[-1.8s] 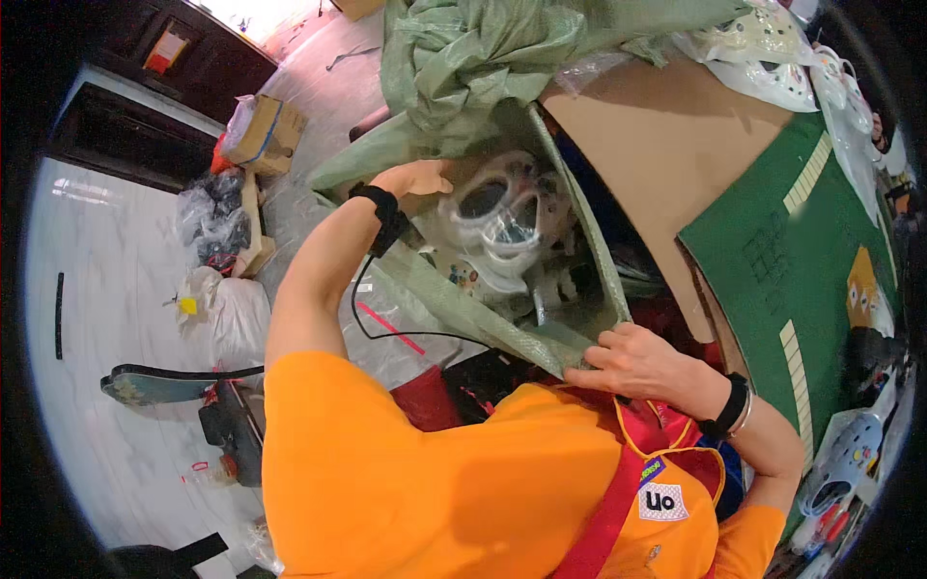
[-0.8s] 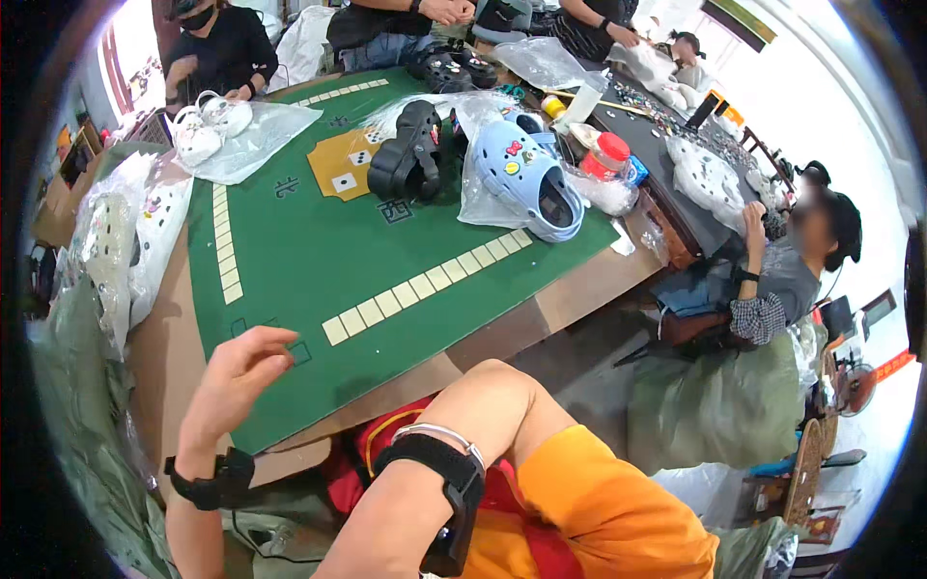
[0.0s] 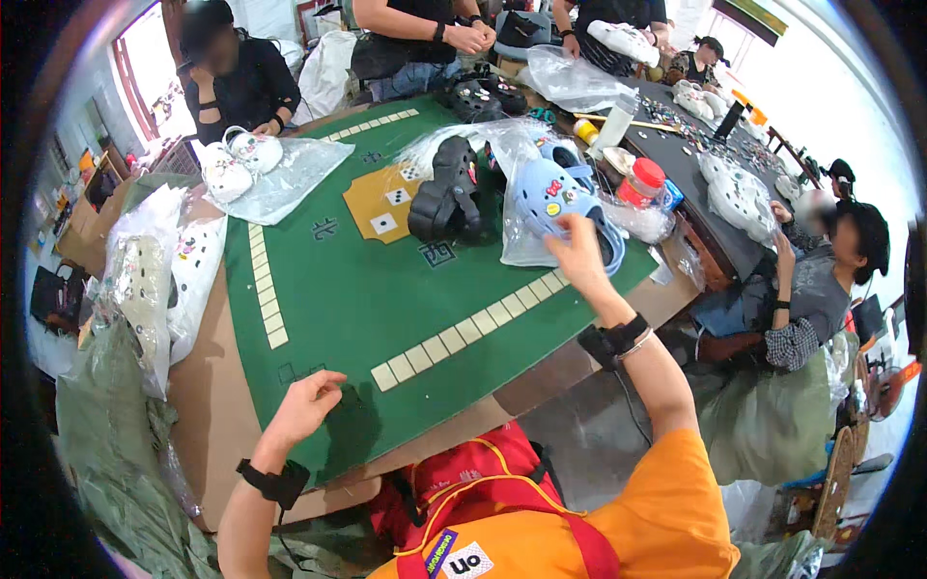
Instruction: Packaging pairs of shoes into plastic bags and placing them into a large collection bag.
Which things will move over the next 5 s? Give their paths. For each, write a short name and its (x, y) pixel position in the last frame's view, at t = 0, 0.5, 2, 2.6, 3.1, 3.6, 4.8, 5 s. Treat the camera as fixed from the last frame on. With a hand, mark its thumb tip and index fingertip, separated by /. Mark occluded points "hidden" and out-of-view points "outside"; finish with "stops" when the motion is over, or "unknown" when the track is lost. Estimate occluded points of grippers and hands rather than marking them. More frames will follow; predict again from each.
light blue clog with charms: (558, 207) (548, 208) (425, 328) (314, 347) (288, 359) (273, 336) (248, 370) (221, 397)
light blue clog with charms: (568, 162) (568, 162) (573, 278) (386, 318) (342, 330) (342, 330) (312, 386) (283, 411)
clear plastic zip bag: (524, 234) (524, 234) (524, 234) (524, 234) (524, 234) (516, 214) (278, 146) (203, 236)
left hand: (339, 398)/(343, 383) (365, 406)/(369, 393) (416, 367)/(382, 326) (301, 383)/(283, 347) (291, 383)/(260, 353) (328, 378)/(330, 355) (276, 394)/(267, 365) (252, 423)/(241, 393)
right hand: (541, 243)/(551, 217) (558, 223)/(575, 192) (595, 288)/(619, 255) (422, 330)/(414, 270) (456, 283)/(448, 261) (570, 285)/(567, 267) (393, 121)/(391, 99) (325, 262)/(308, 252)

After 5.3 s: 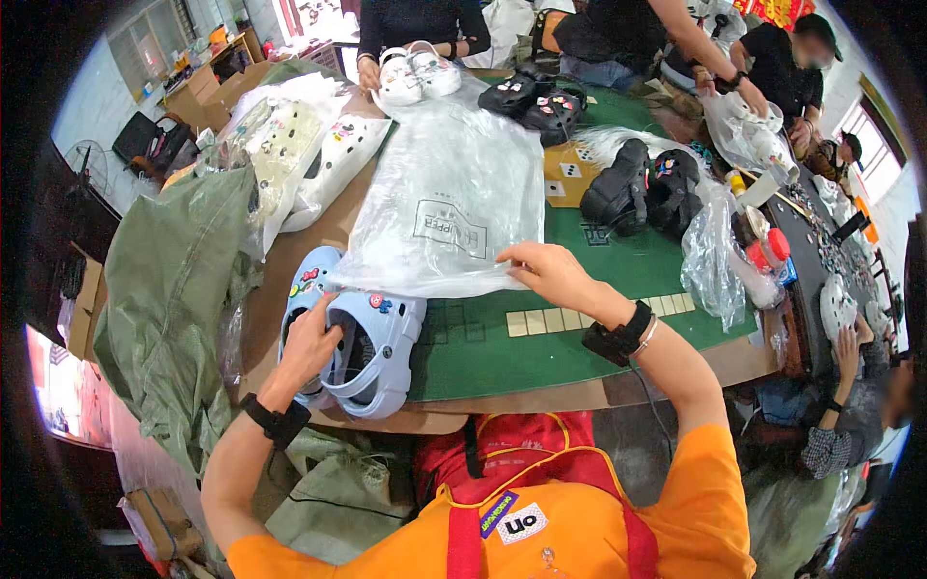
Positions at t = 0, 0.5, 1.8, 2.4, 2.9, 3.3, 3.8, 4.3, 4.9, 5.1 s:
light blue clog with charms: (310, 297) (317, 299) (447, 297) (394, 284) (401, 287) (417, 287) (437, 294) (437, 294) (433, 292) (418, 265)
light blue clog with charms: (375, 345) (376, 329) (477, 382) (451, 341) (468, 328) (481, 330) (492, 335) (492, 335) (503, 314) (509, 290)
clear plastic zip bag: (449, 203) (450, 211) (452, 211) (479, 216) (477, 215) (481, 216) (480, 217) (497, 224) (476, 214) (470, 195)
left hand: (335, 329)/(333, 293) (336, 344)/(304, 300) (439, 363)/(426, 342) (418, 321)/(398, 313) (440, 311)/(419, 297) (460, 315)/(446, 295) (428, 286)/(433, 267) (407, 269)/(406, 262) (389, 264)/(399, 271) (372, 245)/(386, 251)
right hand: (514, 269)/(502, 256) (545, 245)/(530, 236) (535, 275)/(517, 229) (525, 305)/(487, 276) (529, 302)/(506, 275) (513, 278)/(505, 263) (521, 316)/(504, 300) (551, 343)/(556, 307) (554, 308)/(556, 299) (566, 266)/(569, 261)

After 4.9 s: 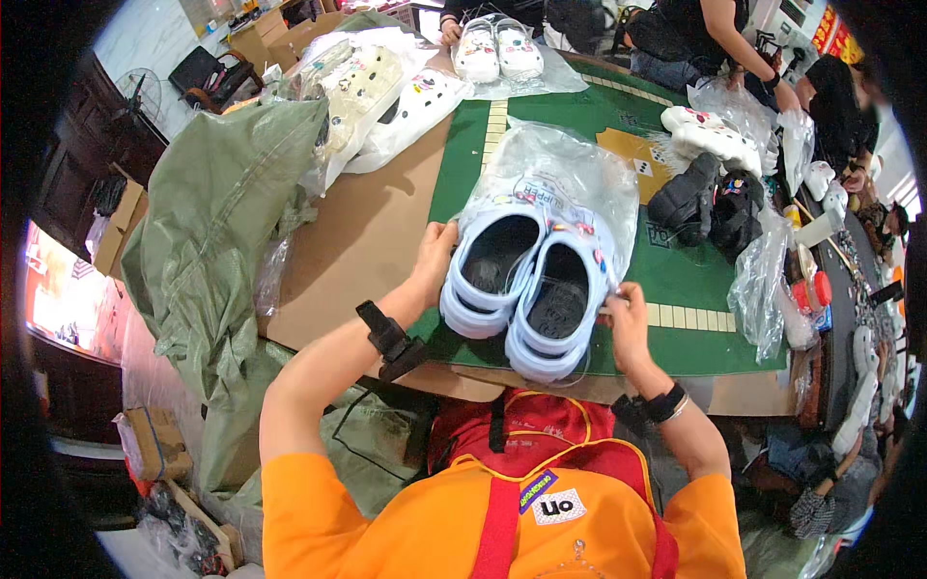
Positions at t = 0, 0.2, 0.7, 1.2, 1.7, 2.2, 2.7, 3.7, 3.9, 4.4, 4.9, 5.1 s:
light blue clog with charms: (495, 258) (489, 227) (489, 191) (500, 160) (513, 128) (513, 203) (533, 208) stops
light blue clog with charms: (562, 294) (577, 271) (591, 234) (592, 127) (599, 129) (589, 228) (597, 221) stops
clear plastic zip bag: (558, 188) (560, 166) (543, 142) (565, 165) (573, 143) (543, 234) (557, 237) (559, 231) (561, 232) (562, 235) (557, 241) (554, 238)
left hand: (455, 221)/(462, 231) (443, 199)/(454, 207) (432, 147)/(436, 165) (440, 51)/(454, 51) (442, 127)/(450, 117) (436, 280)/(437, 253) (481, 264)/(506, 228) (556, 273)/(593, 257) (492, 253)/(529, 230) (444, 270)/(475, 242) (478, 267)/(487, 221) (597, 331)/(619, 315)
right hand: (609, 299)/(613, 291) (633, 259)/(636, 255) (647, 194)/(645, 189) (699, 108)/(691, 96) (701, 151)/(698, 142) (635, 320)/(637, 301) (624, 319)/(626, 306) (626, 326)/(630, 308) (634, 328)/(637, 314) (643, 330)/(635, 318) (648, 329)/(650, 321) (646, 331)/(647, 325)

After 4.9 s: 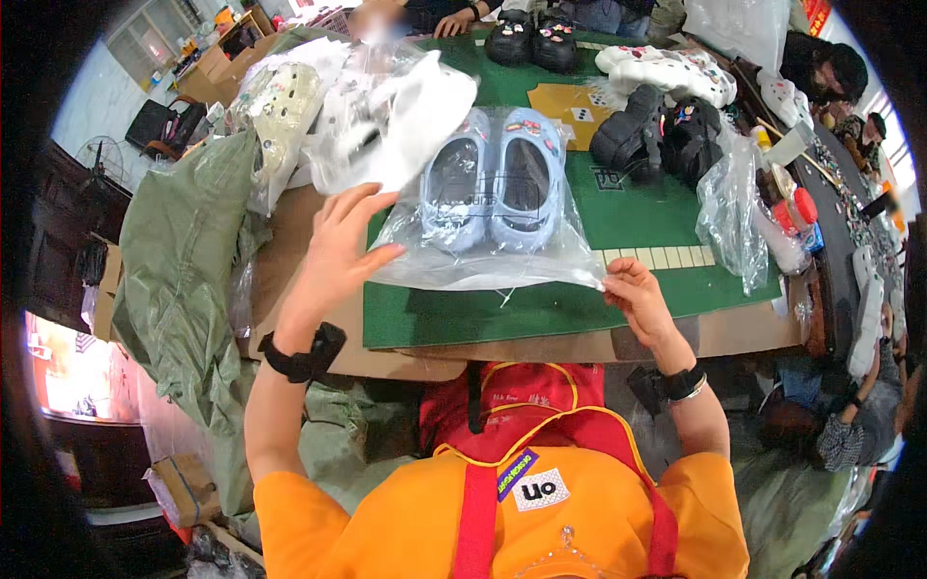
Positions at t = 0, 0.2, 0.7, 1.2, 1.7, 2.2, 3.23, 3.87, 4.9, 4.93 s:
light blue clog with charms: (458, 181) (458, 181) (458, 181) (458, 181) (458, 181) (458, 181) (458, 181) (460, 197) (201, 449) (204, 450)
light blue clog with charms: (527, 178) (527, 178) (527, 178) (527, 178) (527, 178) (527, 178) (527, 178) (549, 201) (228, 447) (231, 447)
clear plastic zip bag: (492, 206) (489, 204) (483, 212) (479, 208) (480, 205) (485, 209) (482, 212) (488, 233) (204, 460) (206, 460)
left hand: (402, 248)/(400, 202) (537, 289)/(556, 268) (519, 284)/(527, 273) (564, 314)/(572, 299) (581, 301)/(579, 295) (517, 286)/(518, 280) (539, 310)/(543, 299) (493, 263)/(494, 247) (146, 465)/(152, 451) (154, 468)/(159, 455)
right hand: (608, 278)/(610, 269) (606, 280)/(607, 274) (596, 289)/(602, 283) (588, 293)/(592, 286) (593, 289)/(595, 280) (598, 291)/(606, 280) (586, 305)/(582, 293) (623, 264)/(610, 246) (356, 419)/(353, 387) (359, 417)/(356, 384)

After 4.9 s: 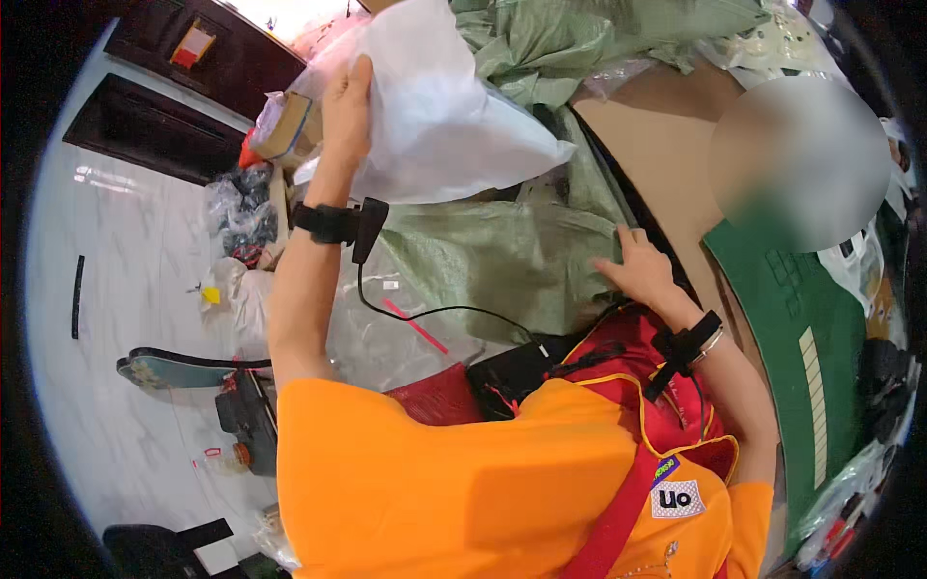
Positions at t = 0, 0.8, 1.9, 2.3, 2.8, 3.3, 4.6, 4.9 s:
light blue clog with charms: (427, 109) (491, 225) hidden hidden hidden hidden hidden hidden
light blue clog with charms: (485, 138) (480, 277) hidden hidden hidden hidden hidden hidden
clear plastic zip bag: (435, 116) (491, 249) hidden hidden hidden hidden hidden hidden
large green woven sack: (492, 261) (505, 250) (585, 287) stops
clear bag of white clogs: (852, 263) (852, 263) (852, 263) (833, 199) (818, 211) (795, 204) (782, 194) (776, 195)
frosted plastic bags with barcode: hidden hidden (883, 262) (883, 262) (883, 262) (883, 262) (821, 369) (819, 370)
left hand: (363, 57)/(383, 58) (492, 250)/(486, 248) (767, 167)/(769, 146) (790, 165)/(792, 148) (714, 118)/(711, 103) (775, 228)/(785, 185) (752, 174)/(763, 162) (747, 194)/(759, 182)
right hand: (600, 261)/(621, 236) (616, 370)/(600, 364) (827, 290)/(836, 274) (848, 303)/(850, 299) (801, 341)/(804, 343) (809, 332)/(842, 316) (733, 445)/(765, 396) (742, 437)/(766, 389)

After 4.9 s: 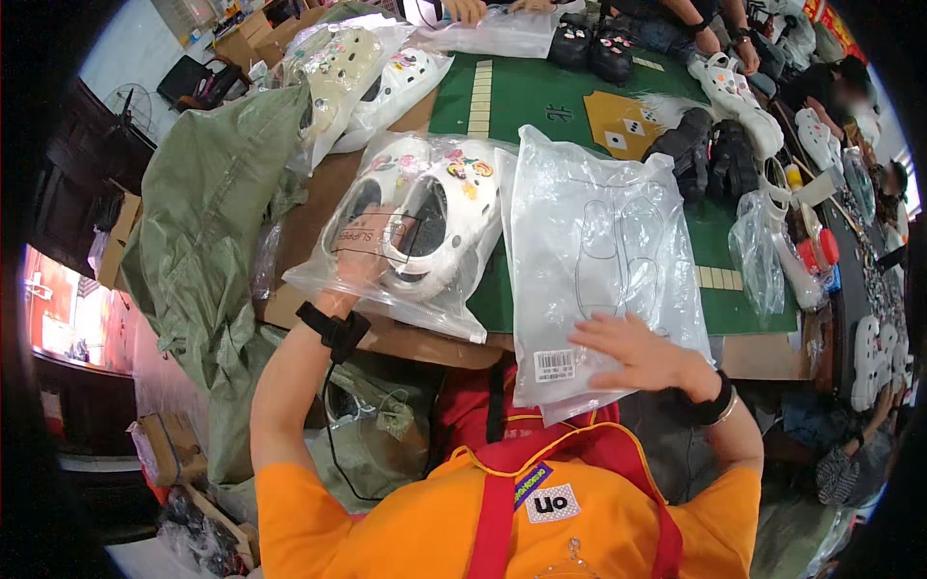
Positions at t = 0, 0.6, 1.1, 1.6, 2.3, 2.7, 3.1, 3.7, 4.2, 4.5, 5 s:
clear bag of white clogs: (413, 224) (428, 205) (485, 221) (477, 221) (470, 216) (474, 219) (458, 235) (453, 235) (471, 230) (471, 230) (478, 223)
frosted plastic bags with barcode: (601, 268) (598, 276) (607, 289) (613, 293) (624, 278) stops
left hand: (404, 244)/(405, 223) (381, 220)/(383, 204) (472, 230)/(467, 217) (466, 229)/(462, 213) (448, 242)/(440, 214) (443, 268)/(468, 235) (428, 353)/(446, 332) (428, 335)/(438, 315) (512, 311)/(531, 274) (430, 284)/(453, 259) (460, 278)/(482, 260)
right hand: (591, 391)/(573, 337) (584, 289)/(582, 239) (599, 323)/(598, 274) (635, 222)/(640, 197) (519, 335)/(492, 300) (572, 345)/(558, 318) (558, 335)/(565, 327) (548, 341)/(553, 328) (551, 350)/(549, 338) (563, 350)/(562, 335) (584, 341)/(582, 326)

